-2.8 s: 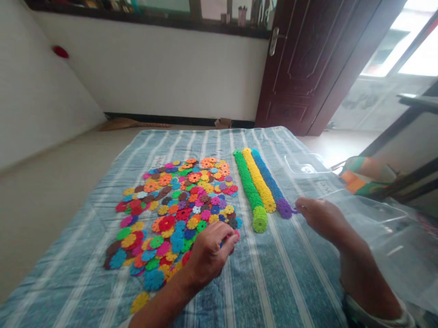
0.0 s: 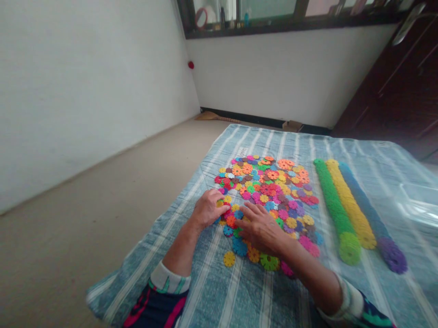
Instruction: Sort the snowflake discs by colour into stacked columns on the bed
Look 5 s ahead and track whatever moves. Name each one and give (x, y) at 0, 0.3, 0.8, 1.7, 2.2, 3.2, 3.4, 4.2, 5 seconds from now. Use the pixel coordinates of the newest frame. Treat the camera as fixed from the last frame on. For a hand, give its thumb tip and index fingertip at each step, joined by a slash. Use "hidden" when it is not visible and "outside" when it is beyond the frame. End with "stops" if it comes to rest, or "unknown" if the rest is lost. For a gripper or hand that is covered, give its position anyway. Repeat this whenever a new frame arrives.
large red snowflake disc: hidden hidden (222, 204) (224, 199) (226, 201) (222, 201) (240, 210) (240, 205) (240, 205)
left hand: (228, 207)/(225, 202) (225, 205)/(225, 202) (228, 209)/(226, 203) (230, 203)/(230, 195) (229, 205)/(230, 198) (231, 202)/(226, 207) (237, 202)/(232, 209) (261, 174)/(261, 178) (283, 172)/(280, 175)
right hand: (240, 233)/(236, 226) (250, 227)/(247, 222) (261, 231)/(261, 223) (281, 247)/(274, 253) (284, 252)/(275, 255) (280, 256)/(272, 258) (279, 254)/(271, 257) (289, 236)/(281, 241) (303, 224)/(293, 226)

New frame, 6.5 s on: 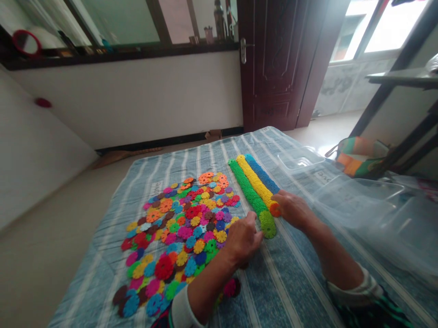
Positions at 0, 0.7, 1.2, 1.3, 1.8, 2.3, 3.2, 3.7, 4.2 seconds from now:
orange snowflake disc: (189, 180) (189, 180) (189, 180) (189, 180) (186, 180) (183, 180) (275, 207) (274, 209) (274, 213)
left hand: (260, 234)/(258, 223) (268, 233)/(262, 218) (270, 236)/(262, 217) (260, 229)/(255, 213) (188, 184)/(189, 183) (182, 179)/(185, 181) (253, 197)/(253, 204) (208, 197)/(210, 202) (175, 198)/(178, 200)
right hand: (277, 204)/(274, 207) (276, 208)/(272, 207) (278, 208)/(271, 207) (277, 207)/(270, 206) (273, 203)/(272, 208) (273, 200)/(271, 207) (281, 202)/(278, 209) (278, 205)/(275, 210) (277, 210)/(276, 216)

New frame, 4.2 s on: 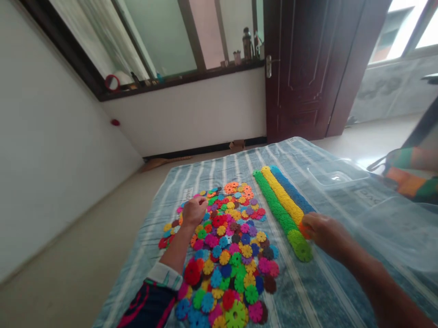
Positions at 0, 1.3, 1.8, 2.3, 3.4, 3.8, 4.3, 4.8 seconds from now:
orange snowflake disc: hidden hidden (256, 210) (308, 225) (306, 230) (307, 230) (307, 230) hidden
orange snowflake disc: hidden hidden hidden hidden hidden hidden (226, 187) (302, 219)
right hand: (309, 227)/(308, 235) (302, 222)/(307, 232) (298, 221)/(293, 216) (316, 220)/(317, 229) (307, 221)/(310, 230) (306, 220)/(310, 230) (309, 217)/(310, 226) (320, 205)/(315, 209)

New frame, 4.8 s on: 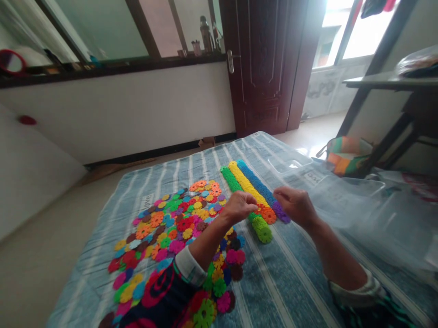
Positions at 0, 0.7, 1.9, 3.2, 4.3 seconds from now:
orange snowflake disc: (262, 210) (270, 218) (270, 218) hidden hidden
orange snowflake disc: hidden hidden (202, 186) (278, 217) (278, 212)
left hand: (256, 209)/(258, 210) (254, 206)/(256, 208) (203, 188)/(200, 187) (274, 210)/(273, 212) (278, 210)/(278, 204)
right hand: (277, 195)/(274, 199) (275, 195)/(273, 200) (220, 327)/(222, 323) (288, 207)/(284, 215) (293, 199)/(288, 207)

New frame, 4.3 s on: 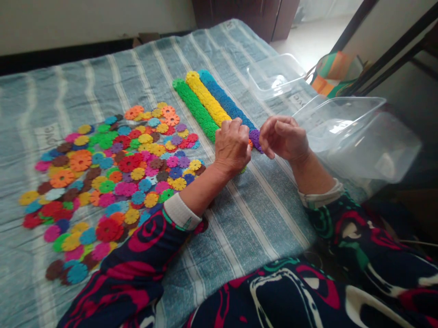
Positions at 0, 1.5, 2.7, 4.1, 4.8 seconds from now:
orange snowflake disc: (249, 144) (246, 147) (239, 150) (239, 150) hidden
orange snowflake disc: hidden hidden (125, 117) (180, 120) (244, 151)
left hand: (247, 143)/(249, 135) (245, 140)/(243, 135) (117, 125)/(121, 125) (176, 119)/(178, 122) (240, 149)/(241, 152)
right hand: (274, 122)/(263, 135) (279, 122)/(266, 134) (279, 115)/(266, 125) (265, 115)/(255, 120) (255, 116)/(248, 122)

